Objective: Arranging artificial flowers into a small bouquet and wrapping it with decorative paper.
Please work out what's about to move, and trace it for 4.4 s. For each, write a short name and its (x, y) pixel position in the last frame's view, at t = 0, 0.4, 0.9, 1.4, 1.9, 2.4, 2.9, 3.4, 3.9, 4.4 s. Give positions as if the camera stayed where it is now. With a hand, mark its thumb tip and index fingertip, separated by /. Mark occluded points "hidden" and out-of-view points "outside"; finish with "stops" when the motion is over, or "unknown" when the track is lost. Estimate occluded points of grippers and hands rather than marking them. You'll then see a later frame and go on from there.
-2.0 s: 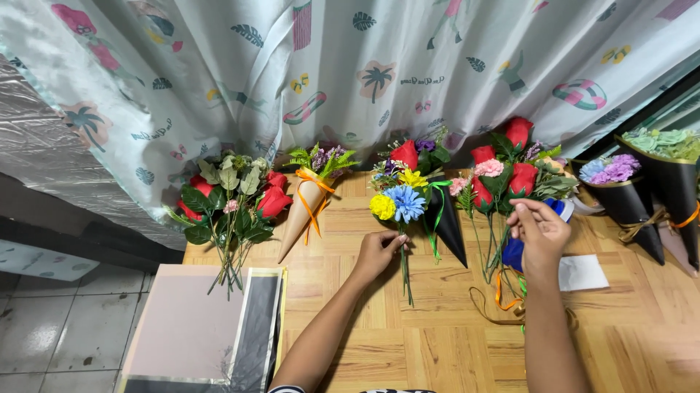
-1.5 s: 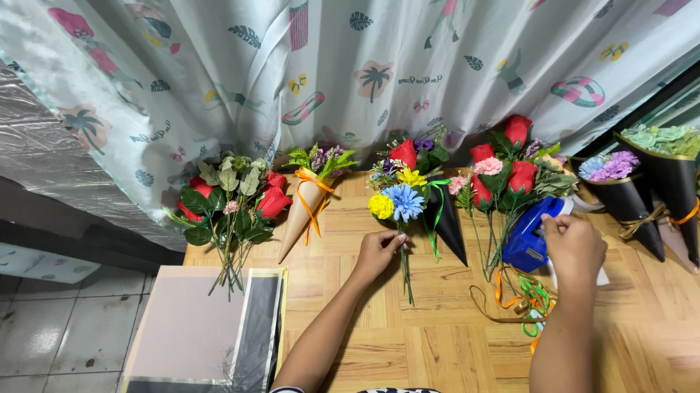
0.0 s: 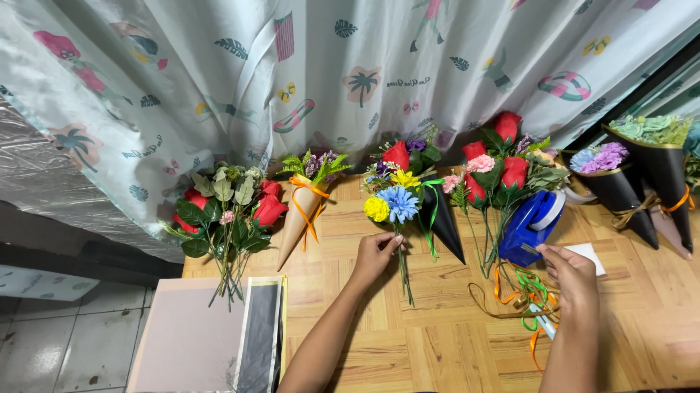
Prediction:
blue and yellow artificial flower bunch: (397, 214) (396, 215) (395, 216) (390, 213) (380, 211) (377, 211) (372, 209) stops
strip of clear tape: (530, 249) (528, 248) (528, 251) (523, 248) (406, 245) (395, 245) stops
left hand: (400, 239)/(406, 240) (398, 240)/(404, 241) (398, 241)/(404, 242) (396, 238)/(400, 236) (390, 234)/(395, 234) (391, 233)/(394, 233) (385, 233)/(390, 232) stops
right hand: (544, 251)/(542, 247) (537, 260)/(531, 259) (531, 259)/(528, 260) (506, 255)/(504, 254) (417, 254)/(411, 246) (406, 259)/(403, 245) (404, 257)/(402, 243) (404, 245)/(398, 241) (395, 244)/(404, 236) (396, 243)/(406, 237)

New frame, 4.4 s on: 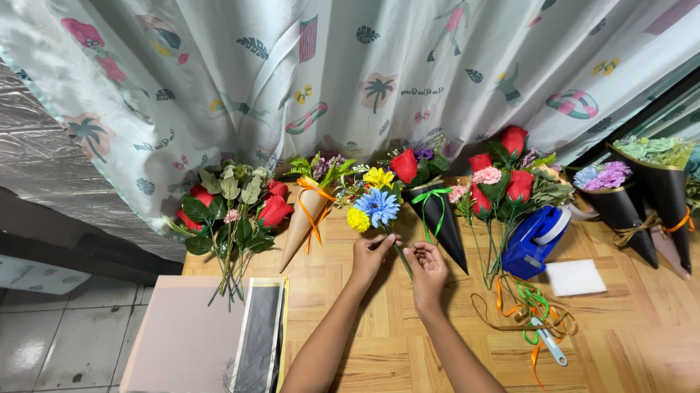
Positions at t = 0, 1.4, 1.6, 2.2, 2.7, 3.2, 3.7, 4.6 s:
right hand: (403, 249)/(413, 244) (394, 263)/(428, 235) (394, 254)/(409, 247) (401, 253)/(404, 250) (396, 251)/(399, 252) (400, 253)/(393, 251) (402, 267)/(399, 261) (407, 251)/(402, 251)

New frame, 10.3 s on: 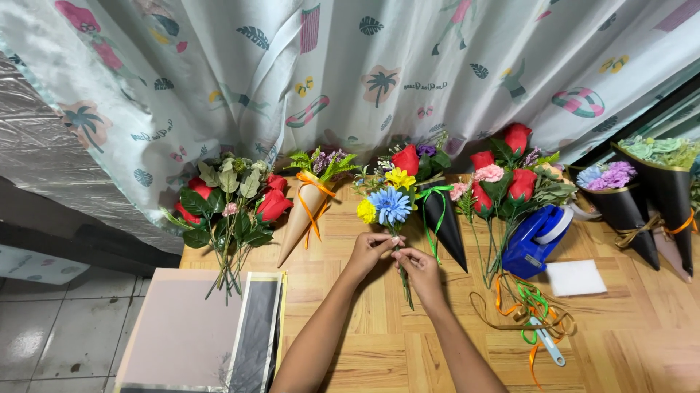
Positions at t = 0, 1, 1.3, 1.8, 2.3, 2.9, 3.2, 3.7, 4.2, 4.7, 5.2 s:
blue and yellow artificial flower bunch: (390, 215) (388, 207) (381, 207) (385, 207) (383, 204) (383, 205) (377, 204) (373, 203) (362, 201) (362, 202) (375, 204)
left hand: (401, 238)/(404, 234) (390, 231)/(394, 237) (389, 228)/(396, 233) (391, 230)/(396, 235) (391, 237)/(392, 245) (390, 238)/(389, 240) (387, 235)/(386, 240) (389, 238)/(388, 242) (382, 232)/(384, 238) (382, 228)/(383, 224) (384, 234)/(389, 232)
right hand: (396, 254)/(394, 255) (393, 234)/(388, 243) (396, 237)/(384, 239) (391, 243)/(387, 249) (384, 247)/(385, 244) (387, 246)/(388, 246) (384, 247)/(384, 246) (386, 246)/(386, 247) (386, 244)/(388, 242) (389, 242)/(385, 236) (388, 244)/(382, 241)

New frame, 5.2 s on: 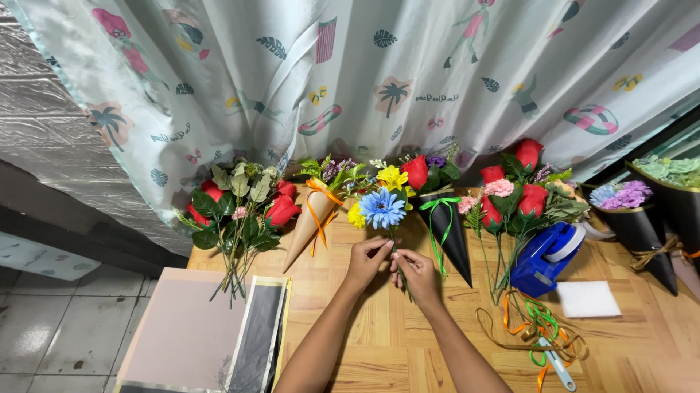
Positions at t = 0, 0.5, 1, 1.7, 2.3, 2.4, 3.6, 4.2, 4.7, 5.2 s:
blue and yellow artificial flower bunch: (384, 215) (388, 217) (385, 216) (386, 216) (384, 216) (384, 215) (380, 201) (326, 186) (337, 192) (385, 214)
pink and translucent layered wrapping paper: (190, 327) (190, 327) (190, 327) (188, 332) (190, 341) (190, 344) (367, 286) (393, 304) (376, 292) (376, 284)
left hand: (392, 246)/(398, 243) (393, 248)/(395, 243) (391, 243)/(391, 248) (391, 247)/(393, 249) (389, 246)/(391, 249) (389, 245)/(391, 247) (381, 237)/(384, 236) (331, 222)/(339, 229) (346, 235)/(353, 238) (386, 249)/(382, 258)
right hand: (396, 255)/(390, 252) (392, 256)/(385, 259) (393, 254)/(385, 269) (288, 324)/(264, 326) (263, 339)/(262, 337) (254, 342)/(256, 338) (457, 288)/(444, 281) (435, 321)/(442, 307) (386, 305)/(390, 276) (421, 261)/(426, 247)

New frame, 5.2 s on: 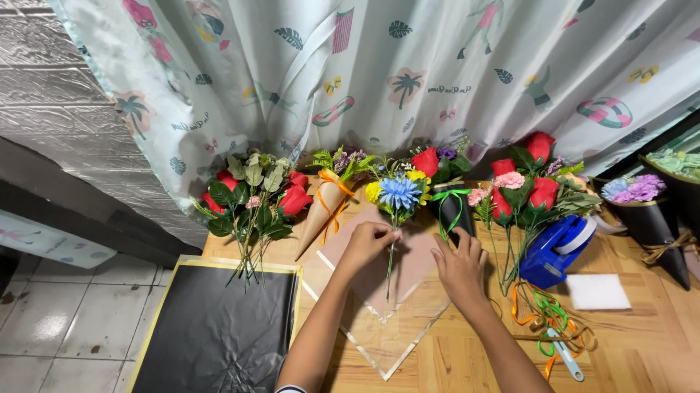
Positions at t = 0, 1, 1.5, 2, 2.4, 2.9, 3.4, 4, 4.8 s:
blue and yellow artificial flower bunch: (397, 203) (393, 206) (395, 204) (393, 202) (389, 208) (386, 211) (394, 212) (393, 218) (392, 220)
left hand: (397, 237)/(394, 246) (395, 237)/(392, 245) (398, 236)/(395, 244) (395, 232)/(393, 241) (392, 239)/(384, 243) (387, 241)/(380, 245) (400, 246)/(383, 246) (393, 256)/(394, 255) (395, 259)/(394, 258)
right hand: (432, 250)/(437, 237) (435, 257)/(440, 244) (483, 244)/(475, 234) (407, 285)/(407, 257) (406, 288)/(408, 261) (408, 288)/(410, 262) (409, 290)/(409, 263) (410, 289)/(410, 262) (401, 379)/(390, 334)

